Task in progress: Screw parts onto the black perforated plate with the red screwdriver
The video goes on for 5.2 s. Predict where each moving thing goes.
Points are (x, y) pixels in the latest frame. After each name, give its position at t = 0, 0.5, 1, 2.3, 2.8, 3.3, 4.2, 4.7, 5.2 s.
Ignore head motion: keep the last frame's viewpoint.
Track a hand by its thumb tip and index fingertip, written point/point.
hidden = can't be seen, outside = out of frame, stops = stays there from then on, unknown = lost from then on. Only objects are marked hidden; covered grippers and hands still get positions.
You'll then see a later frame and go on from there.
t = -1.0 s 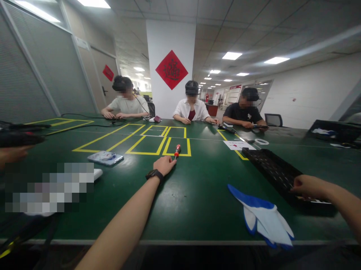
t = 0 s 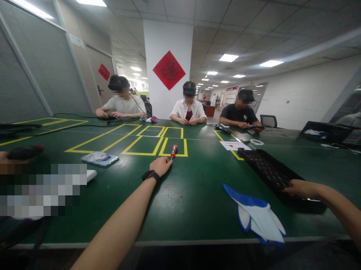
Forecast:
black perforated plate: (273, 175) (273, 175) (273, 175) (273, 175) (273, 175) (273, 175) (273, 175) (276, 177) (234, 171)
small green circuit board: (308, 200) (308, 200) hidden (301, 198) (301, 198) (300, 197) (299, 197) (274, 175) (231, 169)
right hand: (286, 193)/(292, 192) (281, 178)/(286, 184) (292, 191)/(294, 191) (298, 192)/(297, 192) (304, 189)/(300, 187) (305, 192)/(303, 191) (301, 197)/(296, 198) (285, 169)/(286, 166) unknown

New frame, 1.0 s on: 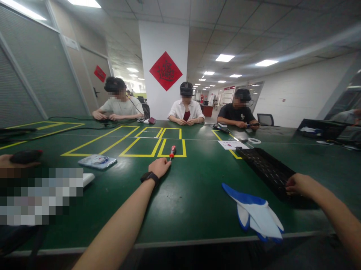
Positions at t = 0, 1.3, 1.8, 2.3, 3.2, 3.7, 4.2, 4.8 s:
red and black screwdriver: (172, 153) (172, 153) (172, 154) (172, 153) (172, 153) (173, 153) (172, 153) (163, 145)
black perforated plate: (271, 173) (271, 173) (271, 173) (271, 173) (271, 173) (273, 174) (233, 169) (185, 163)
small green circuit board: hidden (297, 194) (297, 194) (296, 193) (295, 193) (271, 173) (230, 168) (184, 163)
left hand: (172, 161)/(167, 167) (172, 161)/(167, 167) (171, 161)/(167, 166) (171, 161)/(167, 166) (171, 162)/(167, 167) (171, 161)/(167, 166) (172, 160)/(168, 164) (167, 155)/(164, 157)
right hand: (288, 187)/(290, 187) (295, 188)/(294, 188) (300, 185)/(296, 184) (301, 188)/(299, 187) (297, 193)/(293, 194) (281, 166)/(282, 164) unknown

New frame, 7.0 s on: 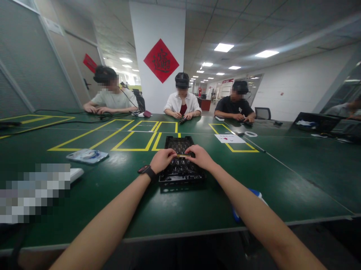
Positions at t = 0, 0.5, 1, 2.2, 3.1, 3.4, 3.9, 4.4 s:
small green circuit board: (182, 156) (180, 156) (176, 170) stops
left hand: (177, 155)/(177, 156) (174, 150)/(174, 151) (165, 151)/(166, 146) (166, 152)/(168, 145) stops
right hand: (187, 157)/(187, 154) (185, 159)/(186, 157) (182, 171)/(180, 169) stops

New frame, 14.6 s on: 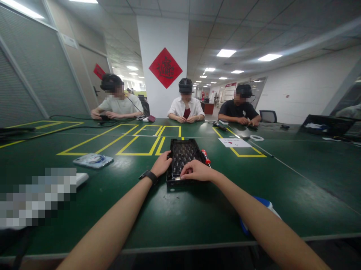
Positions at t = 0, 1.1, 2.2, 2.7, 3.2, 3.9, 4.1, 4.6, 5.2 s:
red and black screwdriver: (207, 160) (207, 160) (207, 160) (207, 160) (207, 160) (207, 160) (207, 160) (207, 160) (217, 146)
right hand: (183, 180)/(182, 178) (182, 179)/(181, 177) (182, 180)/(181, 176) (182, 180)/(181, 176) (183, 180)/(181, 176) (183, 180)/(182, 177) (183, 179)/(182, 177) (205, 151)/(205, 149) (212, 143)/(210, 149)

